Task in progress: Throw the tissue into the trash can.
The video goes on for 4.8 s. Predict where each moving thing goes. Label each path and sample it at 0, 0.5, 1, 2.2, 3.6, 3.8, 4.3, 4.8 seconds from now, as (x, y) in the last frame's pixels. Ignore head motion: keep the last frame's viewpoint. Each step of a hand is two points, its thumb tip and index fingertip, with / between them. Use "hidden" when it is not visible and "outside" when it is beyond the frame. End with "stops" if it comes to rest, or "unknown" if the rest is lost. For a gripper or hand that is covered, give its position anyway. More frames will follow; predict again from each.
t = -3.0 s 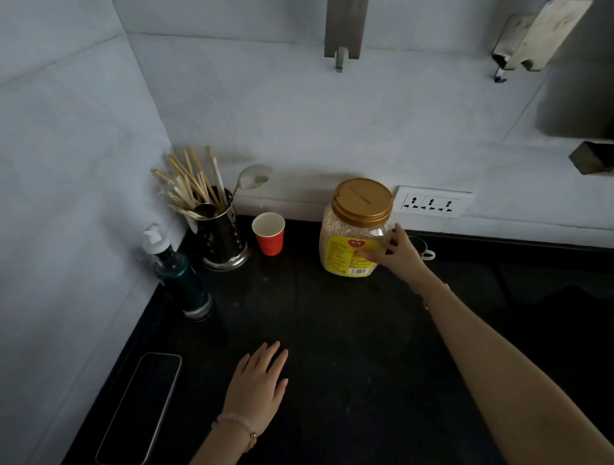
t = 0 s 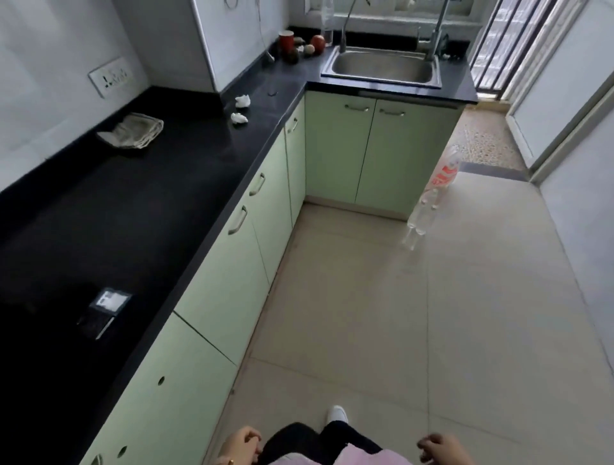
crumpled white tissue: (239, 119) (239, 119) (239, 119) (239, 124) (325, 160) (362, 165) (440, 194) (549, 265)
crumpled white tissue: (243, 101) (243, 101) (243, 101) (244, 105) (280, 131) (303, 138) (368, 188) (479, 278)

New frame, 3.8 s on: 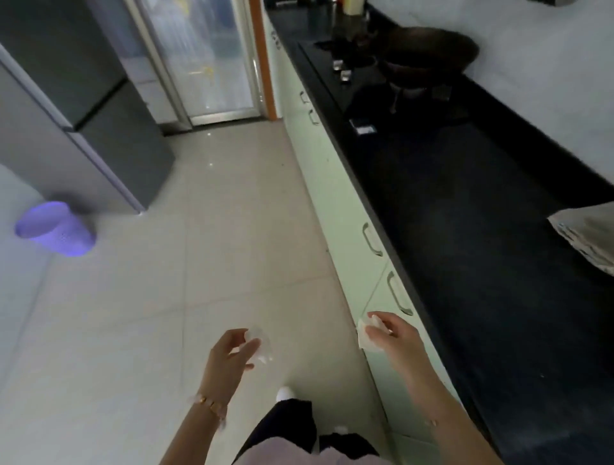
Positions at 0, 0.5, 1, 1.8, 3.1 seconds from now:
crumpled white tissue: (257, 346) (132, 341) (38, 274) outside (37, 220)
crumpled white tissue: (371, 333) (234, 289) (120, 217) (45, 134) (40, 198)
left hand: (256, 344)/(259, 340) (127, 339)/(126, 335) (30, 273)/(29, 266) outside (30, 218)/(32, 223)
right hand: (366, 327)/(365, 315) (229, 287)/(225, 277) (115, 216)/(106, 208) (40, 132)/(32, 128) (40, 196)/(39, 194)

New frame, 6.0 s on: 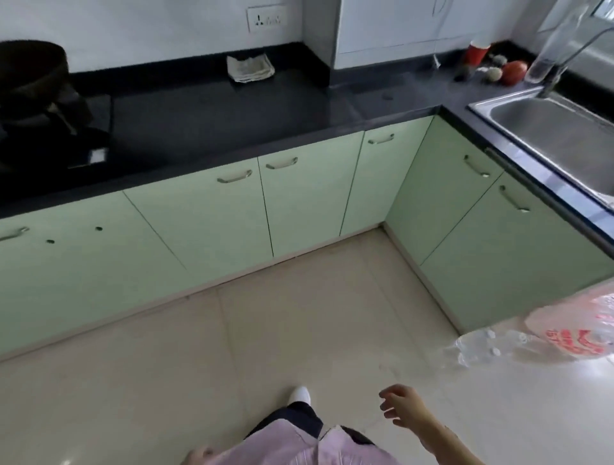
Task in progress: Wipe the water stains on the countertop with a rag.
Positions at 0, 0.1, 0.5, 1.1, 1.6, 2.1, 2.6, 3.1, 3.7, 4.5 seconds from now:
folded grey rag: (250, 68) (250, 68) (250, 68) (250, 68) (250, 68) (250, 68) (250, 68) (260, 78) (290, 98) (345, 65)

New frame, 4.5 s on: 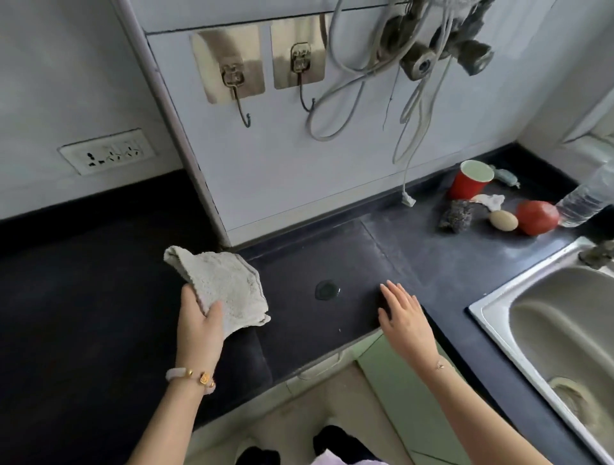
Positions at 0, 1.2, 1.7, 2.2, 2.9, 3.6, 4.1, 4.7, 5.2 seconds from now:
folded grey rag: (222, 288) (294, 281) (280, 278) (269, 315) (307, 300) (272, 311) (318, 278) (317, 269) (267, 282)
left hand: (217, 304)/(211, 281) (328, 286)/(330, 273) (316, 288)/(311, 269) (313, 333)/(303, 313) (338, 331)/(338, 314) (300, 351)/(298, 340) (351, 296)/(350, 281) (351, 285)/(349, 268) (302, 287)/(297, 267)
right hand: (382, 309)/(383, 286) (387, 309)/(385, 288) (388, 307)/(385, 285) (387, 308)/(385, 286) (389, 306)/(385, 283) (405, 305)/(403, 291) (408, 312)/(405, 292) stops

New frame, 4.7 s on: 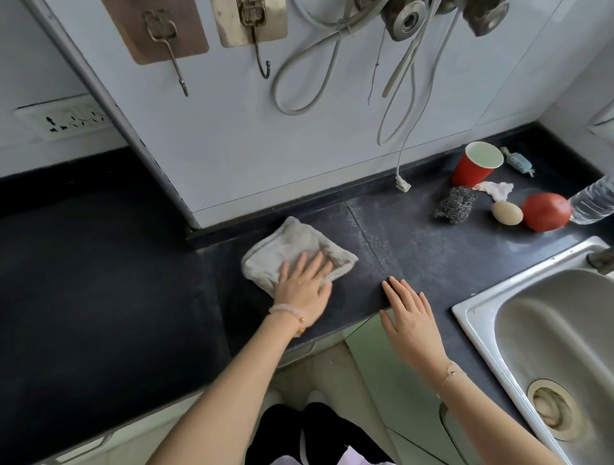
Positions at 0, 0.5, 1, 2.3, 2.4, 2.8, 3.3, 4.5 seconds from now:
folded grey rag: (295, 256) (239, 268) (265, 296) (202, 295) (203, 294) (184, 295) (42, 307) (100, 201)
left hand: (328, 276)/(329, 256) (276, 275)/(274, 253) (280, 345)/(287, 331) (230, 358)/(235, 326) (233, 361)/(235, 326) (188, 299)/(201, 314) (14, 298)/(20, 287) (60, 217)/(59, 211)
right hand: (386, 310)/(385, 283) (384, 312)/(386, 286) (388, 321)/(386, 292) (369, 312)/(370, 286) (368, 312)/(369, 285) (342, 306)/(342, 282) (226, 310)/(223, 284) (222, 305)/(222, 296)

